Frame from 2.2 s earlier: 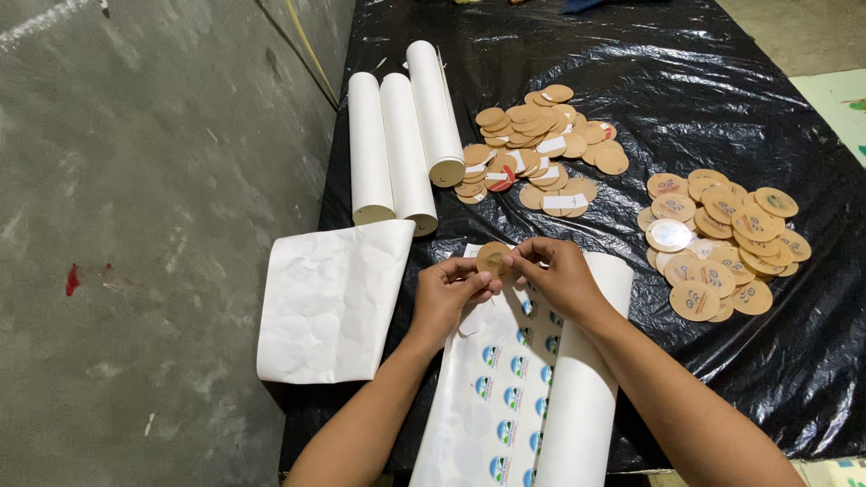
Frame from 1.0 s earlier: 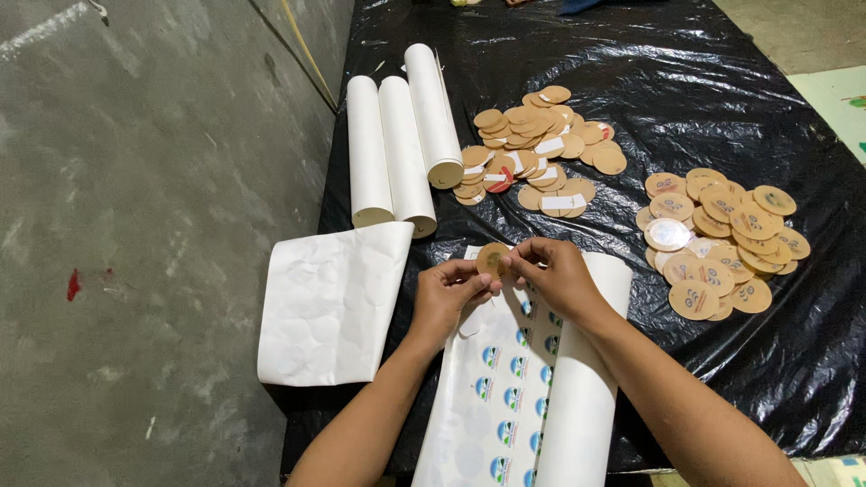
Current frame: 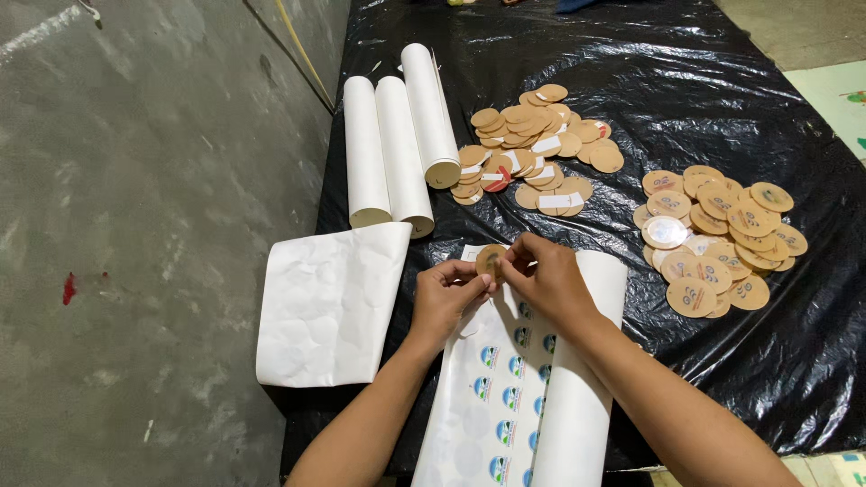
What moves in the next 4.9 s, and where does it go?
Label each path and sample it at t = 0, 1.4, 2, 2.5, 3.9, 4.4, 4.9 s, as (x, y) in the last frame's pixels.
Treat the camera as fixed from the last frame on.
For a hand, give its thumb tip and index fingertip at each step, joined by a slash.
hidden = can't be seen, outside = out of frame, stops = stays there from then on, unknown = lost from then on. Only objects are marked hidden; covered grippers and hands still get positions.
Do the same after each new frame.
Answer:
right hand: (497, 262)/(507, 265) (487, 261)/(507, 271) (489, 263)/(509, 274) (488, 263)/(509, 277) (490, 263)/(499, 281) (496, 251)/(490, 277) (501, 260)/(501, 276)

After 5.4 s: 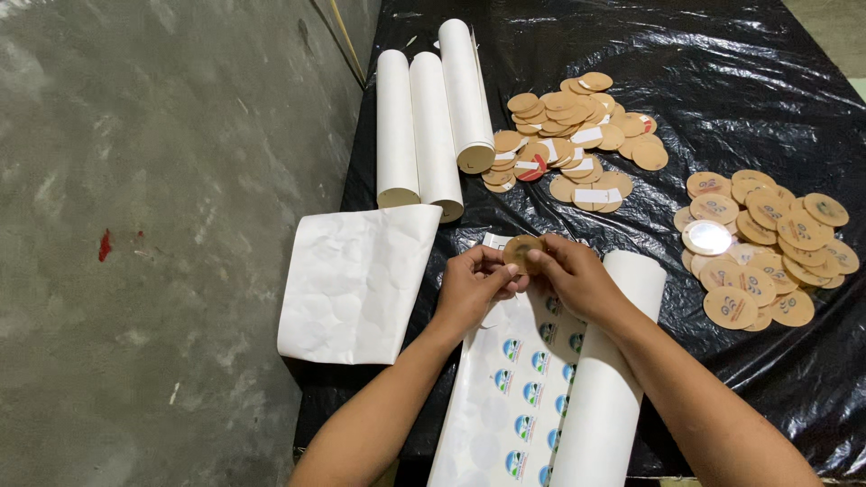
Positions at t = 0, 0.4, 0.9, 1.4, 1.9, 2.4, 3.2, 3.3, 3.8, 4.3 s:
brown cardboard disc with logo sticker: (524, 254) (531, 258) (529, 259) (534, 255) (670, 191) (696, 206) (734, 229) stops
partly unrolled sticker sheet: (552, 361) (552, 361) (552, 361) (552, 361) (558, 358) (535, 350) (551, 355) (552, 350) (557, 340) (557, 331)
left hand: (516, 268)/(511, 261) (522, 274)/(517, 264) (520, 271)/(514, 262) (519, 273)/(516, 261) (517, 274)/(518, 269) (526, 311)/(510, 266) (515, 310)/(509, 264) (506, 300)/(499, 248) (494, 273)/(437, 243) (529, 293)/(516, 275)
right hand: (536, 253)/(533, 265) (519, 264)/(527, 269) (544, 230)/(527, 263) (540, 253)/(541, 232) (688, 194)/(690, 169) (684, 206)/(692, 179) (517, 287)/(499, 270) (533, 285)/(519, 274) (551, 267)/(545, 260) (531, 294)/(543, 296)

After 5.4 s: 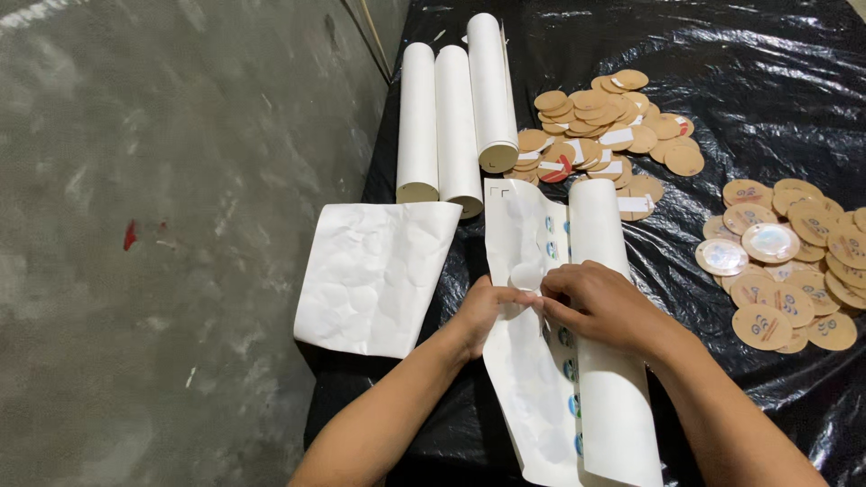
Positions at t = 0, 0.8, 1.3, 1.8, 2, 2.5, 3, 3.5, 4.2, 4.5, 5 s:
clear round logo sticker: hidden hidden hidden hidden hidden hidden hidden (556, 309) (576, 271) (555, 259) (565, 258)
left hand: (536, 298)/(528, 282) (539, 296)/(530, 281) (540, 297)/(527, 282) (541, 298)/(528, 283) (537, 298)/(523, 283) (550, 299)/(541, 277) (550, 302)/(542, 279) (551, 305)/(546, 282) (522, 298)/(506, 261) (508, 303)/(482, 221) (522, 331)/(552, 282)
right hand: (538, 302)/(549, 317) (540, 297)/(550, 312) (541, 299)/(549, 315) (535, 302)/(555, 316) (536, 305)/(556, 320) (542, 305)/(560, 317) (541, 303)/(555, 322) (538, 300)/(559, 323) (570, 277)/(577, 276) (583, 261)/(558, 241) (579, 244)/(573, 262)

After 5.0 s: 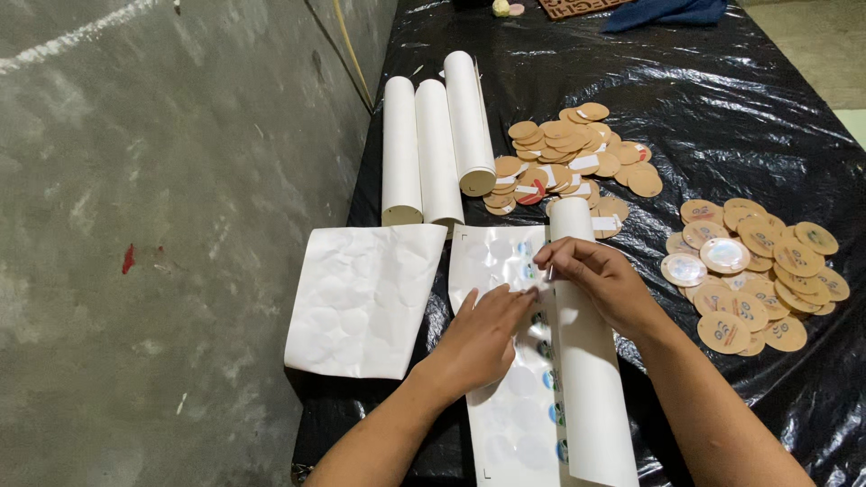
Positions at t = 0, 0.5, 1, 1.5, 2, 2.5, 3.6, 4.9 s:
partly unrolled sticker sheet: (548, 352) (504, 360) (507, 366) stops
brown cardboard disc with white tape: (605, 223) (605, 223) (599, 231) (610, 229) (531, 258) (500, 265) (494, 260) (503, 260)
clear round logo sticker: (544, 271) (664, 175) (613, 184) (664, 172) (604, 192) (541, 214) (530, 263) (531, 266)
left hand: (507, 343)/(533, 295) (488, 316)/(503, 293) (534, 319)/(498, 261) (535, 340)/(567, 339) (513, 285)/(521, 276) (490, 267)/(492, 269) (488, 267)/(485, 273) (493, 272)/(493, 268)
right hand: (556, 256)/(551, 274) (666, 190)/(667, 180) (583, 250)/(618, 185) (591, 238)/(664, 179) (529, 280)/(615, 199) (512, 291)/(552, 215) (533, 271)/(538, 263) (536, 260)/(536, 257)

